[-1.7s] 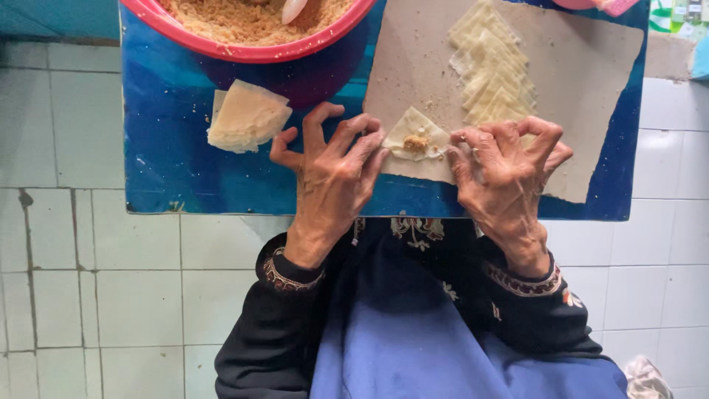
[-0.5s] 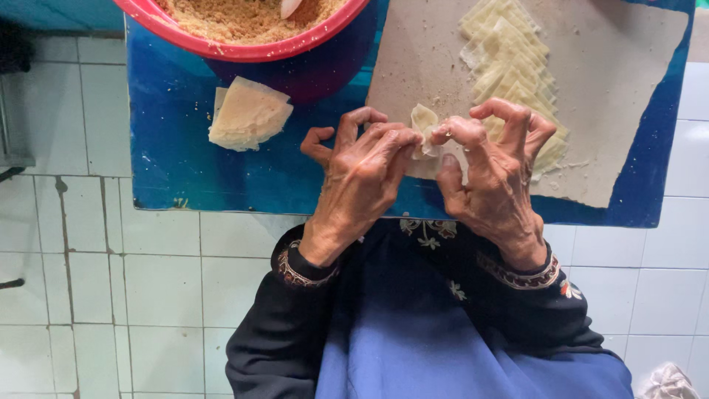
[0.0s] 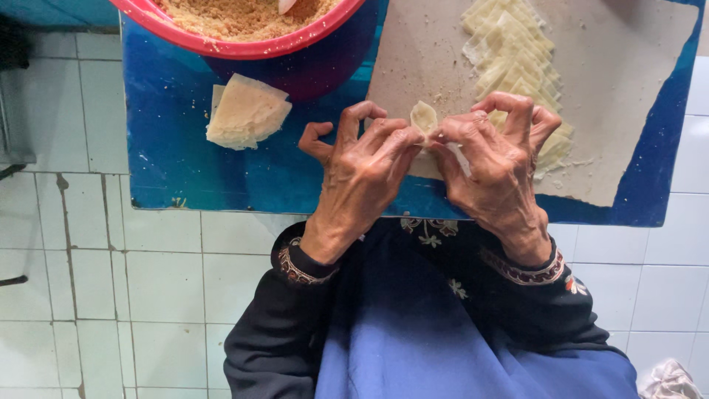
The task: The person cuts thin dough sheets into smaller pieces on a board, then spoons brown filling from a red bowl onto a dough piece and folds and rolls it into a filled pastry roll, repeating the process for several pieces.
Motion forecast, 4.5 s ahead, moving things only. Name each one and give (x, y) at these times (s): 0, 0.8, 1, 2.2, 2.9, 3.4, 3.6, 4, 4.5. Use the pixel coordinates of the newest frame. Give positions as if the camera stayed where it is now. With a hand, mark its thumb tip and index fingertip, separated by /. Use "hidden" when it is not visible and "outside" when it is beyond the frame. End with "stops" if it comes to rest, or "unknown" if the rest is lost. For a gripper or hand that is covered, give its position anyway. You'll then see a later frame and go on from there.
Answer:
thin dough wrapper with brown filling: (424, 125) (424, 124) (425, 120) (423, 116) stops
left hand: (416, 146)/(417, 136) (408, 150)/(413, 143) (411, 143)/(416, 136) (417, 137)/(422, 134) (416, 139)/(417, 123) (412, 133)/(419, 114) (402, 133)/(415, 114) (405, 130)/(416, 107) (397, 122)/(412, 95)
right hand: (434, 145)/(439, 138) (437, 153)/(430, 134) (436, 146)/(433, 130) (443, 128)/(441, 115) (439, 126)/(439, 118) (434, 127)/(442, 119) (437, 124)/(441, 119) (438, 126)/(439, 118) (448, 114)/(442, 108)

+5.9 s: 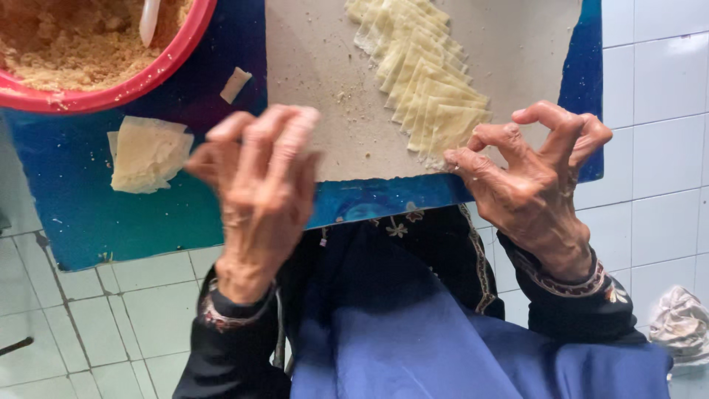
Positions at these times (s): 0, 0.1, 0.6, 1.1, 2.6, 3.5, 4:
thin dough wrapper with brown filling: (456, 131) (456, 131) (457, 131) (460, 79) (380, 123) (376, 120) (365, 122)
small white plastic spoon: (150, 20) (150, 20) (150, 20) (150, 20) outside outside (346, 121)
left hand: (313, 153)/(306, 116) (376, 172)/(382, 135) (407, 167)/(420, 139) (403, 163)/(391, 107) (371, 154)/(358, 121) (366, 151)/(345, 115) (350, 152)/(328, 114)
right hand: (458, 157)/(455, 160) (459, 149)/(459, 153) (471, 141)/(482, 135) (476, 74)/(476, 73) outside outside (423, 102)/(415, 93)

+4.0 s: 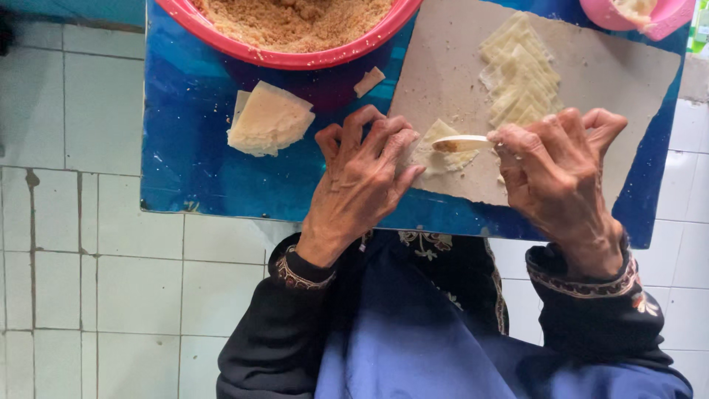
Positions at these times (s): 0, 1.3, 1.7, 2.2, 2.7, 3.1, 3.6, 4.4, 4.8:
thin dough wrapper with brown filling: (445, 149) (438, 149) (429, 149) (426, 150) (419, 151) (417, 150) (420, 147) (427, 143) (429, 140)
small white plastic spoon: (459, 143) (326, 22) stops
left hand: (418, 172)/(413, 133) (404, 167)/(401, 161) (400, 164)/(399, 159) (393, 171)/(388, 158) (390, 168)/(384, 160) (391, 164)/(390, 161) (407, 166)/(409, 160) (411, 171)/(415, 164) (417, 158)/(416, 148)
right hand: (498, 145)/(498, 135) (484, 138)/(482, 126) (466, 156)/(472, 151) (453, 157)/(460, 147) (440, 168)/(441, 150) (434, 170)/(442, 148) (435, 163)/(438, 155) (443, 172)/(433, 155) (435, 169)/(434, 152)

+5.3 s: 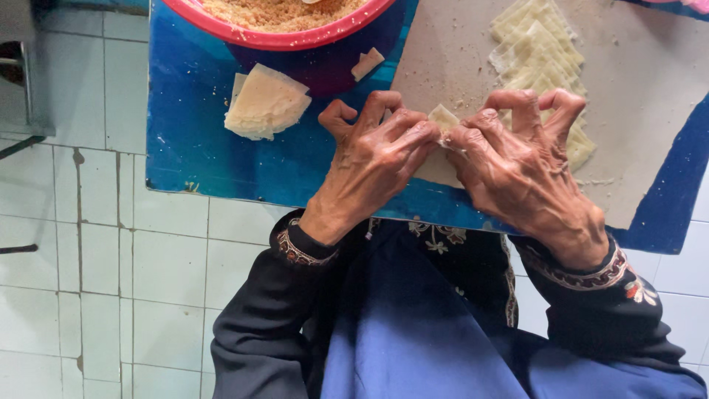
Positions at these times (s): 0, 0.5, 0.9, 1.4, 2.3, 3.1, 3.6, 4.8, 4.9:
thin dough wrapper with brown filling: (443, 124) (440, 119) (438, 117) (441, 121) (443, 116) (452, 110) (450, 93) (358, 118) (358, 118)
thin dough wrapper with brown filling: hidden hidden hidden hidden hidden hidden (546, 159) (525, 158) (525, 162)
left hand: (431, 145)/(436, 131) (430, 139)/(435, 126) (432, 143)/(433, 130) (429, 140)/(432, 125) (414, 135)/(429, 116) (419, 133)/(434, 98) (415, 98)/(434, 63) (474, 194)/(503, 166) (474, 194)/(500, 169)
right hand: (456, 150)/(452, 134) (456, 140)/(447, 125) (448, 130)/(452, 120) (444, 138)/(451, 130) (456, 129)/(455, 127) (478, 131)/(472, 105) (568, 201)/(576, 183) (540, 174)/(547, 165) (540, 177)/(546, 169)

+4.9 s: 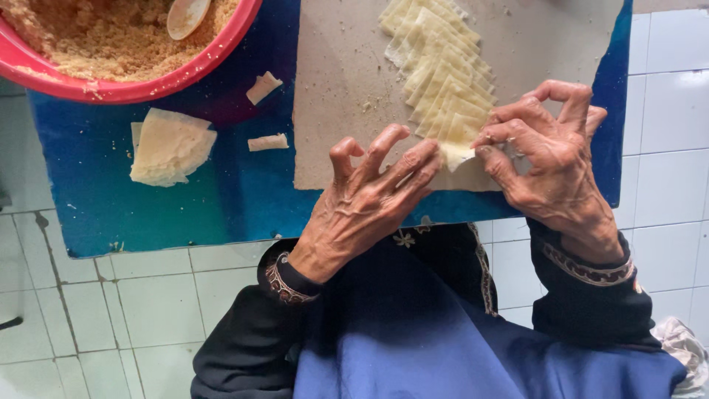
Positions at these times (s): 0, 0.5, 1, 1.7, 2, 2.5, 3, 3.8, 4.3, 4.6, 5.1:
thin dough wrapper with brown filling: (461, 142) (458, 142) (464, 139) (496, 66) (389, 62) (374, 122) (387, 122) (388, 128) (384, 126) (379, 128) (372, 128)
small white plastic spoon: (187, 17) (187, 17) (187, 17) (187, 17) (187, 17) (187, 17) (187, 17) outside outside (355, 75) (364, 120)
left hand: (419, 184)/(436, 155) (416, 188)/(433, 162) (427, 185)/(442, 152) (432, 183)/(438, 145) (383, 163)/(362, 111) (363, 158)/(356, 134) (358, 159)/(365, 138) (369, 160)/(367, 143) (376, 172)/(358, 138) (358, 158)/(349, 134) (344, 158)/(336, 136)
right hand: (483, 152)/(486, 143) (466, 162)/(475, 149) (475, 158)/(478, 146) (528, 78)/(530, 61) (410, 80)/(418, 74) (396, 143)/(393, 115) outside outside outside (441, 33)/(432, 37) (417, 106)/(412, 99)

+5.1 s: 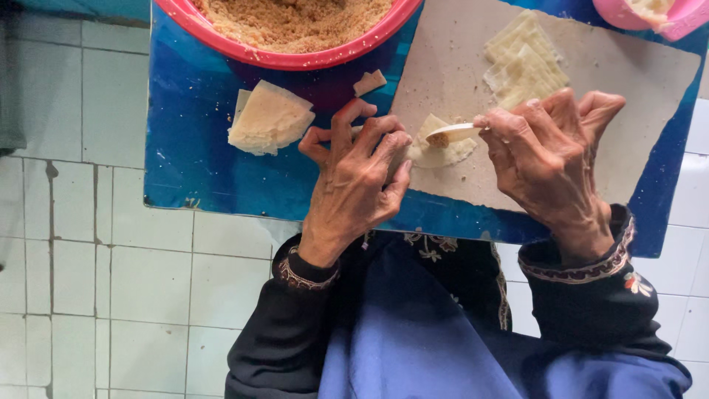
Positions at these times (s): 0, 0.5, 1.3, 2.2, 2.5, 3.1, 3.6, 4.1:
thin dough wrapper with brown filling: (442, 143) (440, 143) (442, 140) (429, 138) (423, 137) stops
small white plastic spoon: (452, 133) (451, 137) (332, 10) (317, 12) stops
left hand: (404, 166)/(405, 143) (406, 166)/(406, 143) (412, 162)/(404, 156) (400, 156)/(394, 141) (399, 160)/(397, 158) (413, 153)/(413, 138) (406, 157)/(414, 123) (410, 153)/(419, 136)
right hand: (484, 132)/(484, 124) (492, 136)/(485, 133) (447, 38)/(427, 13) (463, 148)/(472, 144) (450, 156)/(446, 142) (435, 149)/(438, 142) (434, 148)/(441, 143) (437, 155)/(440, 145)

